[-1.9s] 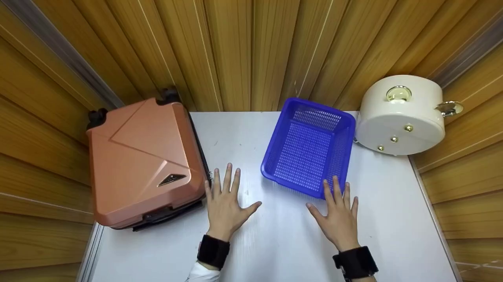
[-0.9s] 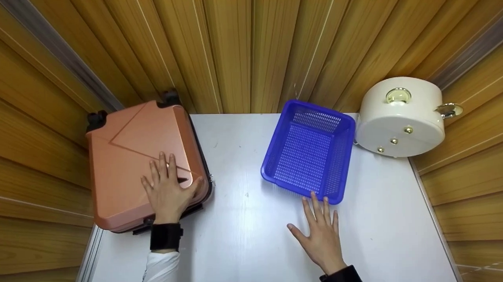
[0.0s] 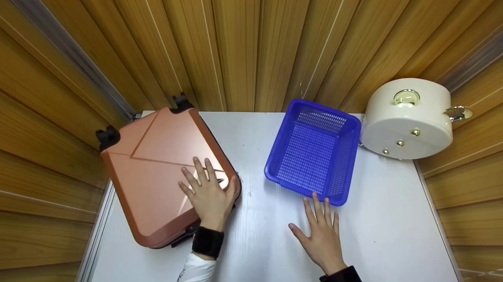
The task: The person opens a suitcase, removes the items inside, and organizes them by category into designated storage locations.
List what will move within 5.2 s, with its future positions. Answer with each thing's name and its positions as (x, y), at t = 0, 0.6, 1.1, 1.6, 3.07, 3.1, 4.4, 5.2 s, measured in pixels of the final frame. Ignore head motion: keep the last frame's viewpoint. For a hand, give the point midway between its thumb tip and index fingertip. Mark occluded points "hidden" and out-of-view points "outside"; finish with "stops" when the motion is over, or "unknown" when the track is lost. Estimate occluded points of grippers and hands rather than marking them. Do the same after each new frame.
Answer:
rose-gold hard-shell suitcase: (170, 174) (176, 175) (178, 176) (178, 175) (186, 167) (187, 167) (187, 164) (190, 162)
left hand: (225, 170) (226, 188) (227, 189) (227, 189) (239, 171) (240, 170) (222, 197) (234, 187)
right hand: (302, 214) (291, 196) (264, 190) (253, 178) (256, 200) (256, 199) (256, 195) (258, 193)

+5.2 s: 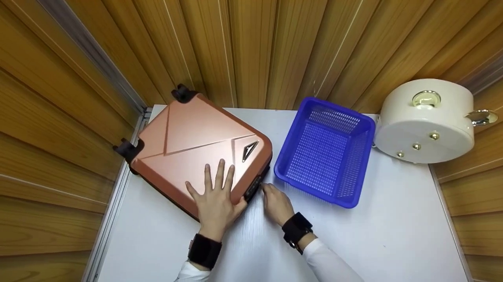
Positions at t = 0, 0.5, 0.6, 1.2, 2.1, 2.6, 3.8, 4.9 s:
rose-gold hard-shell suitcase: (201, 157) (208, 154) (209, 153) (210, 149) (208, 151) (202, 154) (207, 150) (207, 152)
left hand: (243, 184) (253, 172) (256, 168) (255, 175) (252, 186) (257, 180) (265, 168) (225, 176)
right hand: (267, 191) (266, 196) (266, 199) (264, 198) (262, 199) (265, 201) (266, 208) (264, 208)

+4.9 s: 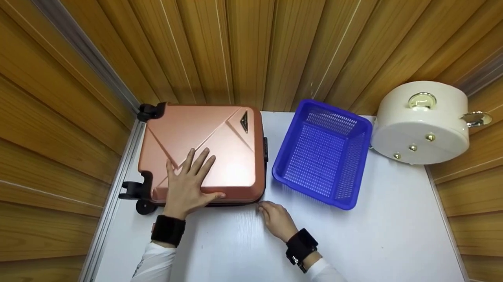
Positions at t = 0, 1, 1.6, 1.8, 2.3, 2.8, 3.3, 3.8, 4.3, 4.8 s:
left hand: (223, 179) (228, 171) (230, 168) (229, 169) (224, 185) (248, 211) (256, 208) (251, 212) (247, 212) (242, 213)
right hand: (263, 210) (262, 207) (256, 207) (253, 208) (269, 197) (266, 171) (254, 170) stops

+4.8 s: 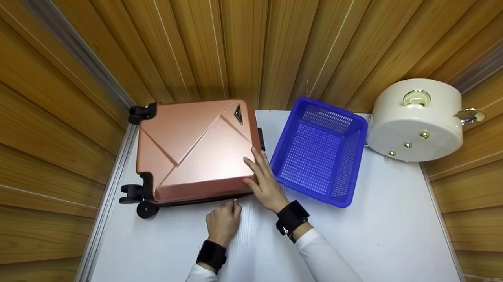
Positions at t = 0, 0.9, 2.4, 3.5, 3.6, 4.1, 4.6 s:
rose-gold hard-shell suitcase: (200, 151) (201, 151) (199, 150) (201, 151) (204, 151) (216, 148) (216, 147)
left hand: (238, 213) (202, 216) (153, 211) (211, 230) (219, 231) (249, 229) (247, 227)

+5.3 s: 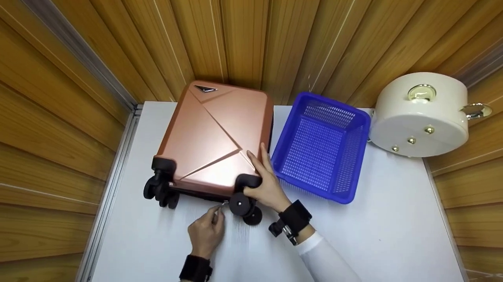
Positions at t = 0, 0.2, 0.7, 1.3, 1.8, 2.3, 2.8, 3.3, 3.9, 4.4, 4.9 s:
left hand: (225, 213) (211, 211) (189, 215) (166, 219) (160, 209) (158, 181) (160, 168) (189, 170) (228, 195) (229, 194) (226, 191)

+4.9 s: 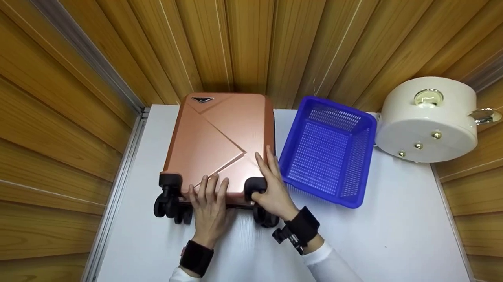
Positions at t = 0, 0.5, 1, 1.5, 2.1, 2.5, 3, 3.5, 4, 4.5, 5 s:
rose-gold hard-shell suitcase: (221, 149) (219, 146) (213, 144) (202, 148) (182, 148) (186, 130) (197, 114) stops
left hand: (234, 196) (228, 190) (208, 182) (165, 179) (106, 175) (103, 143) (132, 124) (138, 137) (131, 140) (202, 140) (281, 175)
right hand: (261, 176) (279, 169) (267, 200) (261, 210) (267, 212) (260, 207) (256, 194) (257, 194) (259, 191) (317, 196) (359, 192)

